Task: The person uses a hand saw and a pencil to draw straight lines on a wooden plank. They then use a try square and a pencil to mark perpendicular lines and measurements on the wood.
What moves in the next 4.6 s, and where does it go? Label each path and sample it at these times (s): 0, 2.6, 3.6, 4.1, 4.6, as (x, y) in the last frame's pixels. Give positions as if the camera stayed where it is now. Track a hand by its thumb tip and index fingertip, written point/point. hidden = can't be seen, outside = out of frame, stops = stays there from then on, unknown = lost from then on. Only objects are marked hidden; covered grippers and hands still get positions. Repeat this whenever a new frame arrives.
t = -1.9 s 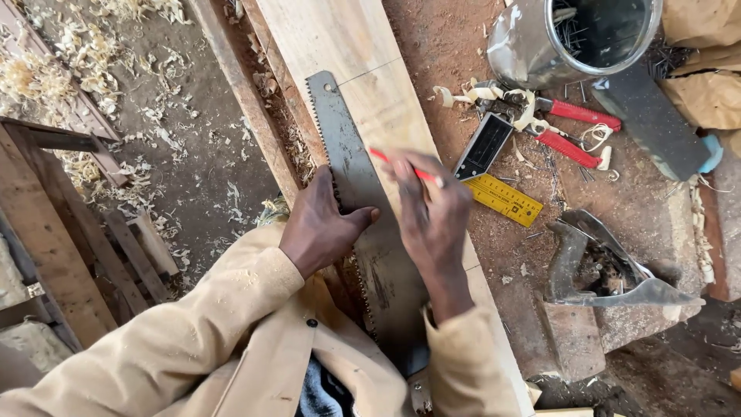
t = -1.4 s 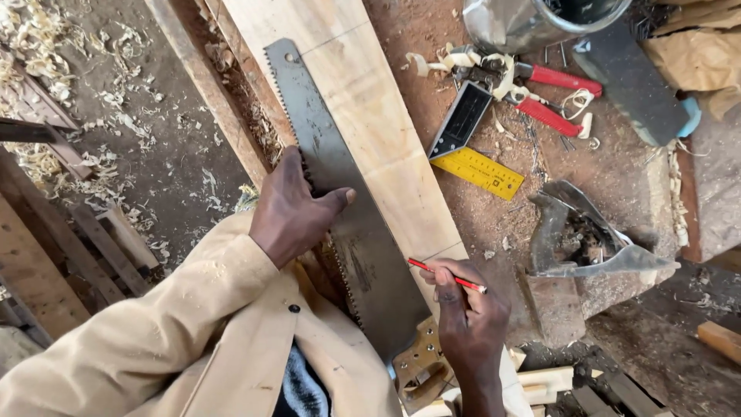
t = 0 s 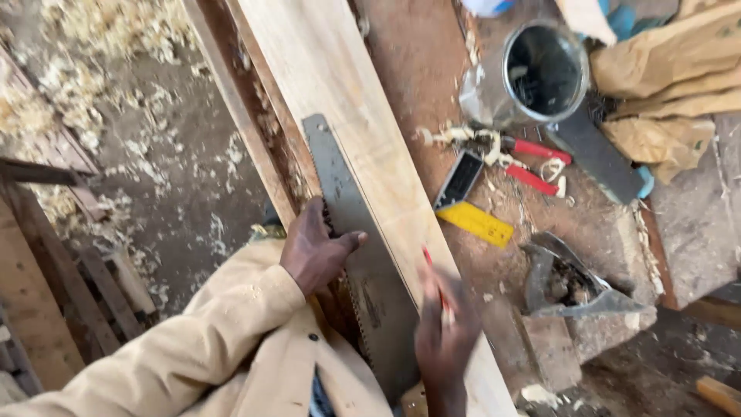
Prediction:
hand saw with wooden handle: (370, 272) outside outside outside outside
red pencil: (435, 278) outside outside outside outside
left hand: (365, 231)/(331, 226) outside outside outside outside
right hand: (434, 283)/(424, 264) outside outside unknown

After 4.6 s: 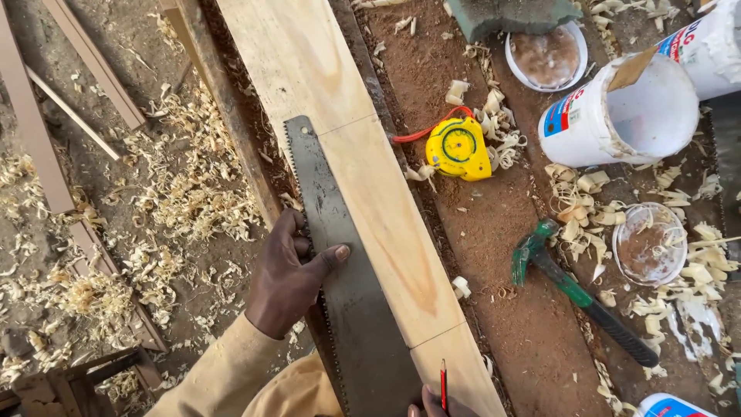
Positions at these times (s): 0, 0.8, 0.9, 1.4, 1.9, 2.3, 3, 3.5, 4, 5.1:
hand saw with wooden handle: (357, 301) (352, 295) (351, 294) (357, 291) (358, 297) (358, 293) (352, 300) (315, 339) (516, 369) outside
red pencil: (443, 388) (450, 353) (441, 347) (384, 247) (337, 152) (348, 153) (438, 374) outside outside outside
left hand: (349, 243)/(314, 214) (335, 241)/(310, 227) (335, 242)/(305, 231) (338, 242)/(303, 213) (334, 245)/(305, 224) (334, 246)/(306, 226) (335, 253)/(311, 233) (287, 307)/(279, 303) (532, 354)/(497, 366) outside
right hand: (418, 406)/(428, 385) (447, 348)/(433, 341) (441, 342)/(427, 339) (381, 243)/(379, 248) (331, 148)/(321, 148) (345, 153)/(332, 155) (438, 374)/(419, 363) outside outside outside

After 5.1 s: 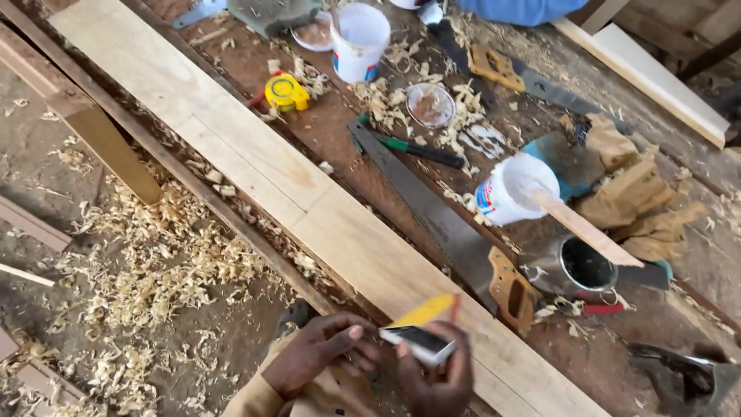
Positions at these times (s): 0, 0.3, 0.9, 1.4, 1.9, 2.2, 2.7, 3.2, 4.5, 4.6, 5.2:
red pencil: (453, 315) (317, 276) (236, 166) (220, 142) (233, 134) (245, 135) (237, 122) (32, 66) (128, 89) (144, 95) (179, 110)
yellow and black try square: (419, 326) (305, 247) (122, 110) (157, 77) (151, 72) (155, 67) (111, 22) outside (122, 51) (118, 40) (141, 36)
left hand: (360, 333)/(375, 336) (299, 256)/(301, 258) (135, 115)/(137, 120) (168, 84)/(160, 71) (157, 81)/(171, 69) (156, 85)/(172, 64) (111, 26)/(116, 37) outside (115, 70)/(139, 41) (120, 59)/(132, 5) (114, 66)/(159, 44)
right hand: (409, 348)/(429, 334) (280, 302)/(305, 277) (222, 180)/(222, 176) (206, 155)/(207, 150) (217, 146)/(219, 137) (226, 141)/(236, 130) (224, 127)/(229, 119) (42, 80)/(35, 73) (105, 91)/(111, 82) (129, 98)/(134, 88) (157, 115)/(168, 102)

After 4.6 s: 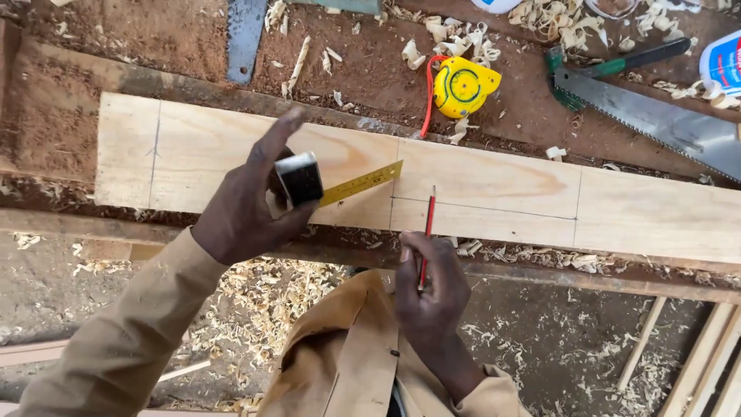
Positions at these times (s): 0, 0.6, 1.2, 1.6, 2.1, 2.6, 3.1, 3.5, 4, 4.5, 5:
red pencil: (426, 239) (435, 215) (438, 203) (546, 230) (557, 243) (554, 241) (550, 250) (550, 251) (551, 252) (549, 254) (558, 253)
yellow and black try square: (333, 190) (290, 147) (179, 93) (280, 163) (442, 214) (450, 235) (453, 231) (451, 229) (450, 231) (454, 234) (460, 211)
long pale wooden plank: (509, 199) (509, 199) (529, 204) (576, 213) (592, 215) stops
left hand: (312, 202)/(291, 120) (279, 206)/(291, 133) (200, 114)/(163, 88) (268, 209)/(268, 154) (443, 243)/(425, 197) (432, 279)/(444, 244) (436, 264)/(445, 234) (432, 263)/(445, 233) (424, 260)/(442, 237) (433, 269)/(443, 237) (478, 214)/(481, 168)
right hand: (408, 252)/(403, 237) (409, 236)/(414, 214) (417, 236)/(426, 215) (499, 255)/(522, 236) (518, 257)/(537, 240) (514, 258)/(535, 240) (517, 258)/(536, 238) (518, 258)/(535, 238) (520, 257)/(534, 238) (520, 259)/(535, 239) (529, 259)/(539, 241)

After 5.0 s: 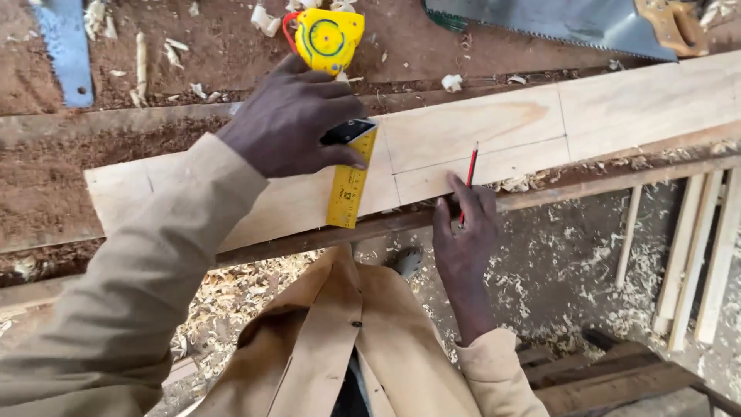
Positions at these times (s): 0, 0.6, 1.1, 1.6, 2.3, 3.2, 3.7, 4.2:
red pencil: (469, 183) (474, 200) (426, 202) (422, 191) (419, 189) (423, 181) (423, 187) (406, 201)
yellow and black try square: (350, 171) (364, 179) (364, 184) stops
left hand: (367, 169)/(356, 121) (386, 163)/(402, 135) (388, 161)/(397, 143) (389, 154)/(391, 146) (390, 155)/(398, 143) (393, 155)/(388, 143) stops
right hand: (441, 197)/(451, 176) (438, 213)/(459, 189) (430, 201)/(417, 186) (423, 189)/(410, 180) (420, 184)/(410, 177) (427, 175)/(413, 172) (426, 182)/(414, 178) (405, 197)/(397, 190)

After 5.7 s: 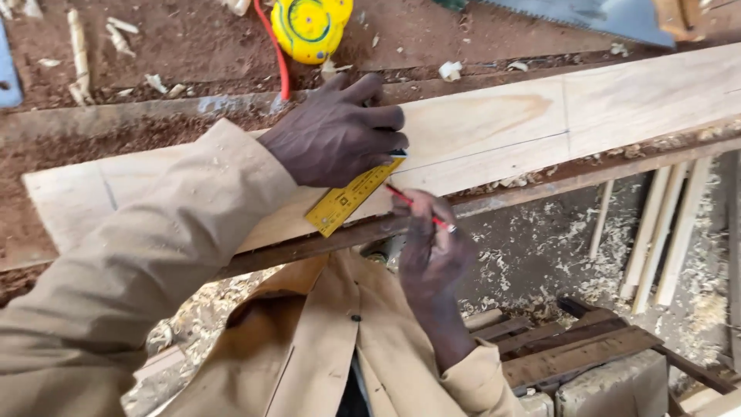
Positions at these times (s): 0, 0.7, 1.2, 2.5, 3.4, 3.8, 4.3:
red pencil: (419, 207) (414, 209) (387, 249) (551, 287) (659, 303) (652, 274) (632, 222)
yellow and black try square: (357, 190) (354, 189) (357, 190) (378, 187) (577, 138) (562, 123) (556, 85)
left hand: (393, 157)/(392, 148) (391, 162)/(395, 149) (394, 160)/(396, 148) (398, 156)/(420, 136) (599, 112)/(613, 98) (581, 97)/(593, 79) (565, 86)/(544, 43)
right hand: (413, 214)/(402, 204) (412, 211)/(399, 201) (376, 245)/(367, 231) (566, 289)/(533, 274) (675, 305)/(644, 294) (670, 277)/(635, 267) (655, 222)/(615, 215)

